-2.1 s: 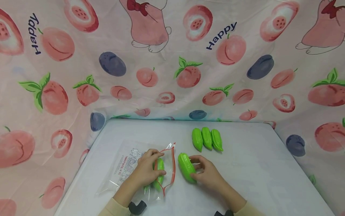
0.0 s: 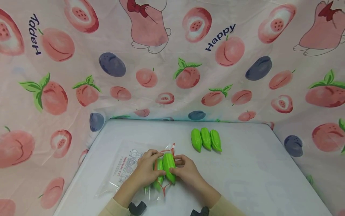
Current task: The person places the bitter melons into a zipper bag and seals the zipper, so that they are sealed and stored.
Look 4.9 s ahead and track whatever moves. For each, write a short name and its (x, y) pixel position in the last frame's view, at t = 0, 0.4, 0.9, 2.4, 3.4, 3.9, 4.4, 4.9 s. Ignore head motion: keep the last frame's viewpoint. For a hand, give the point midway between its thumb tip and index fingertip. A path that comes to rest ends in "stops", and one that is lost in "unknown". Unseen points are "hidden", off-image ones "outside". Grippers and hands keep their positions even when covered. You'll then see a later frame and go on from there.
green bitter melon: (169, 168) (168, 167) (167, 167) (163, 169) (162, 170) (159, 171) (157, 174) (156, 175)
right hand: (172, 164) (172, 164) (171, 164) (172, 166) (170, 166) (169, 168) (168, 170) (170, 167)

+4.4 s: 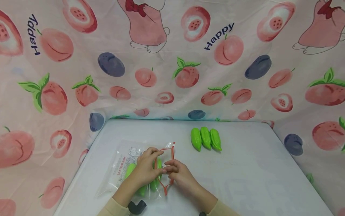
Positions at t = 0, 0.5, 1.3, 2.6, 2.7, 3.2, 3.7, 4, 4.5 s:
right hand: (168, 169) (169, 167) (174, 164) (186, 160) (188, 160) (199, 156) (209, 150) (213, 148) (218, 144)

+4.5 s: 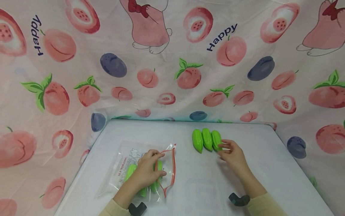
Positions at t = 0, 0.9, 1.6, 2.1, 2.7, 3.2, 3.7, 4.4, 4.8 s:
right hand: (220, 145) (225, 141) (224, 138) (222, 136) (220, 138) (220, 139) (220, 140) (221, 141) (220, 143)

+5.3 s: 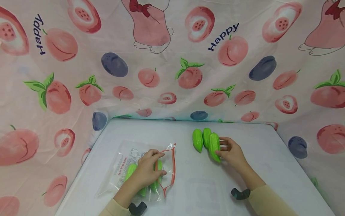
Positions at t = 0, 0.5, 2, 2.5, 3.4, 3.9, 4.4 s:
green bitter melon: (215, 147) (210, 149) (194, 158) (188, 162) (176, 169) (173, 169) (171, 169)
right hand: (217, 144) (212, 146) (198, 155) (191, 159) (180, 165) (176, 165) (174, 164)

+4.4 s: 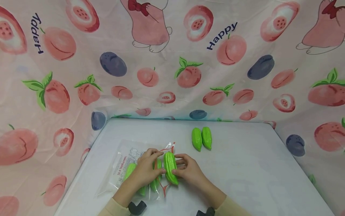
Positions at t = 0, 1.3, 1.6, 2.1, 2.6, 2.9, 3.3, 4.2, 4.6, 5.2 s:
green bitter melon: (171, 168) (167, 168) (167, 167) (166, 167) (166, 167) (166, 167) (164, 167) (162, 168) (160, 169) (157, 171)
right hand: (174, 163) (170, 165) (171, 165) (173, 164) (173, 163) (172, 163) (171, 163) (170, 165) (169, 167) (167, 169)

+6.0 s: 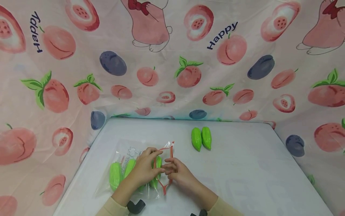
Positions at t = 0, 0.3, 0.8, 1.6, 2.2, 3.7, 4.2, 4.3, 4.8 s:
right hand: (167, 168) (168, 167) (170, 164) (175, 163) (181, 160) (201, 152) (207, 148) (208, 148) (213, 146)

